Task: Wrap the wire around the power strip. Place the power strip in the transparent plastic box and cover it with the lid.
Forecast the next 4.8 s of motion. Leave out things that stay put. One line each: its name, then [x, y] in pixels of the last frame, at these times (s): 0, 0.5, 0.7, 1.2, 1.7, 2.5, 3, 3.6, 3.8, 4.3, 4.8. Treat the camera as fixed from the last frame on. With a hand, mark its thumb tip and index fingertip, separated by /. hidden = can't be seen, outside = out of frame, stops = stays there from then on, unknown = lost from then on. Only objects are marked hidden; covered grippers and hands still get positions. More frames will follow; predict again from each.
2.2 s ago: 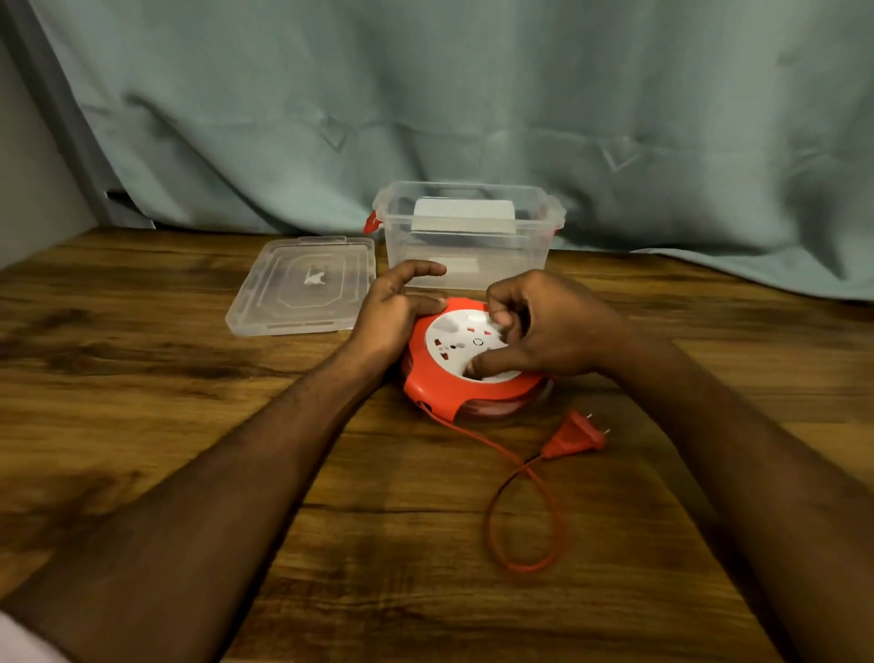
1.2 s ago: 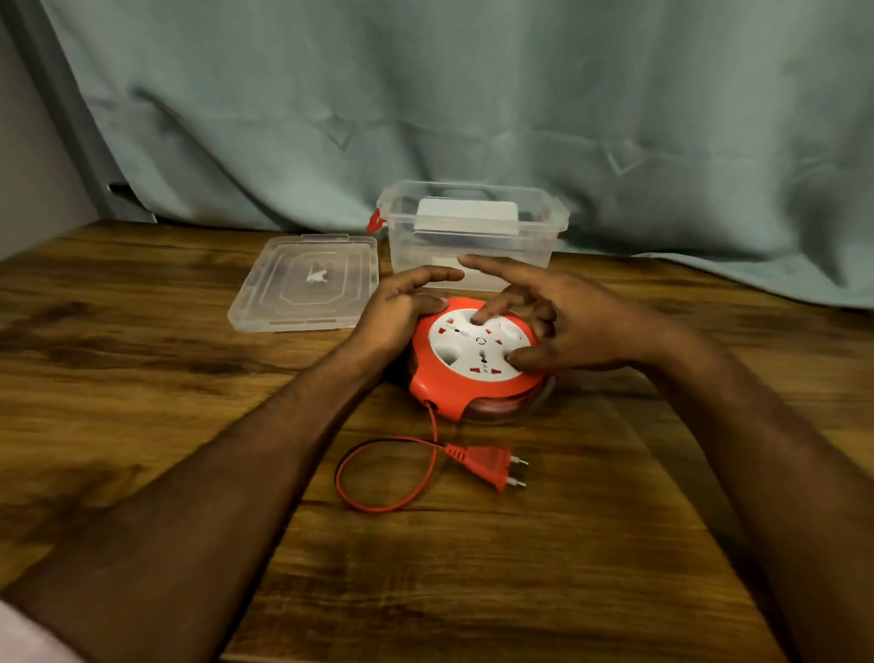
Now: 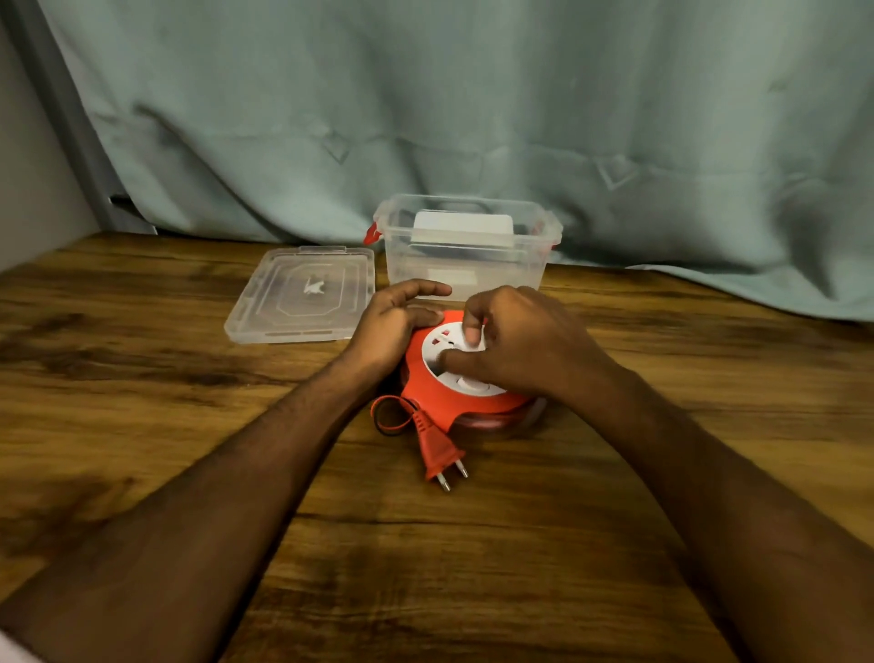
round red and white power strip reel with cord: [472, 369] [471, 371] [474, 369] [468, 369] [476, 372] [468, 458] [468, 458] [468, 458] [464, 457] [459, 448] [467, 144]
transparent plastic box with red latches: [464, 249] [464, 249] [464, 249] [464, 249] [464, 249] [464, 249] [462, 260] [472, 315] [471, 314] [471, 306] [471, 320]
left hand: [432, 322]/[446, 295] [434, 320]/[446, 294] [436, 320]/[438, 289] [432, 321]/[429, 289] [447, 316]/[457, 307] [404, 263]/[385, 238] [384, 225]/[379, 219] [350, 278]/[348, 253] [347, 277]/[346, 252] [345, 275]/[346, 249] [344, 264]/[346, 242]
right hand: [431, 353]/[472, 340] [495, 374]/[464, 309] [494, 376]/[476, 307] [440, 374]/[490, 352] [460, 319]/[495, 322] [545, 275]/[583, 248] [531, 277]/[557, 251] [540, 383]/[577, 356] [491, 431]/[522, 419] [506, 438]/[499, 373] [489, 107]/[474, 3]

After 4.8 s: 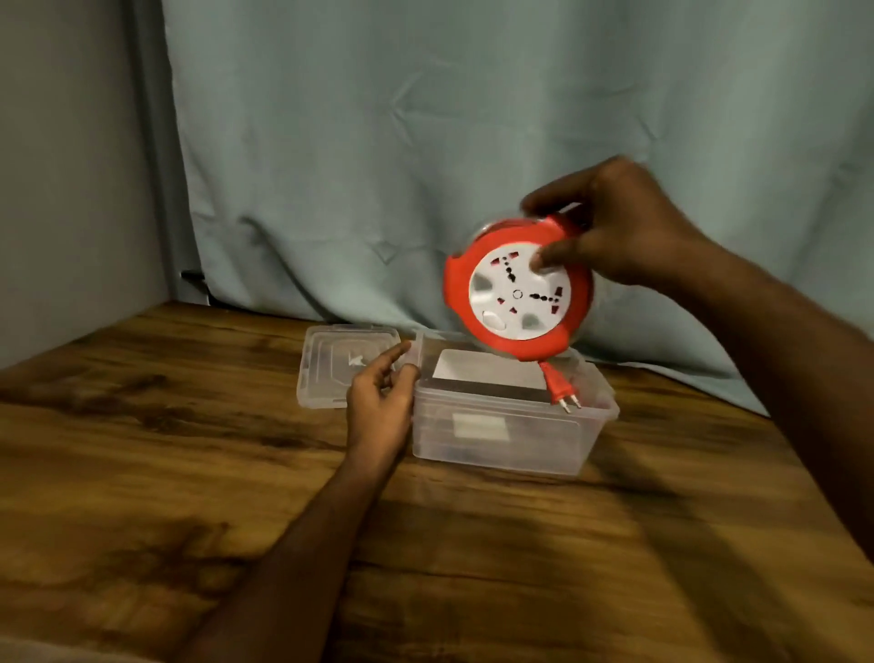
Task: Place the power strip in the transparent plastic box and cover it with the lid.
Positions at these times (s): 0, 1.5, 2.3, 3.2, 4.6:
round red and white power strip reel with cord: [519, 288] [486, 396] stops
transparent plastic lid: [347, 365] [347, 360] [480, 357] [501, 372] [502, 371]
left hand: [413, 359]/[409, 339] [369, 406]/[375, 386] [389, 339]/[408, 334] [472, 344]/[454, 322] [428, 343]/[404, 334]
right hand: [535, 267]/[526, 203] [522, 406]/[517, 394] [559, 336]/[575, 315] [577, 361]/[562, 346] [578, 377]/[591, 396]

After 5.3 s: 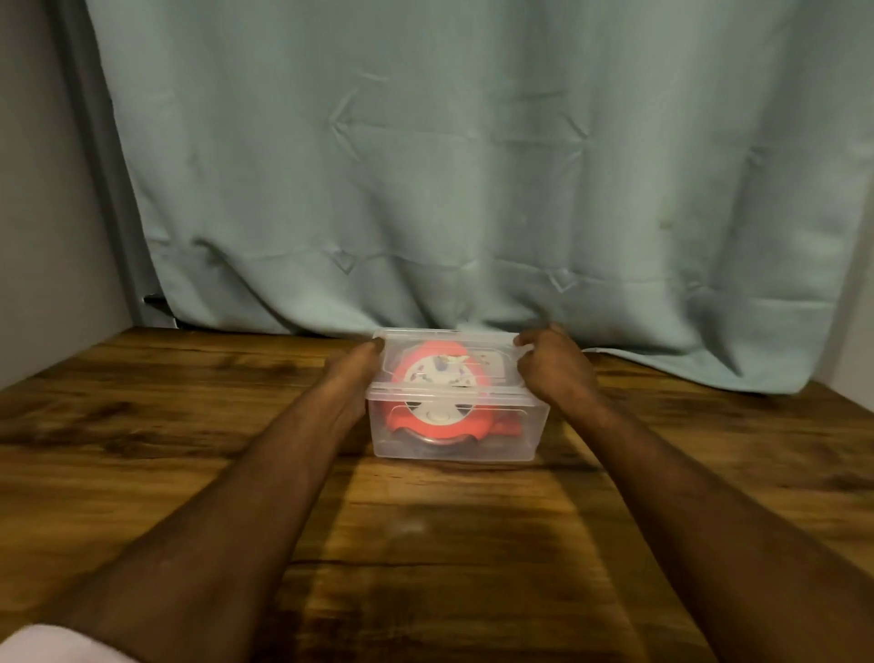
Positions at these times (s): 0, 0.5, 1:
left hand: [388, 346]/[393, 356] [385, 352]/[360, 351] [435, 364]/[408, 370]
right hand: [528, 361]/[520, 338] [517, 355]/[514, 348] [485, 367]/[491, 381]

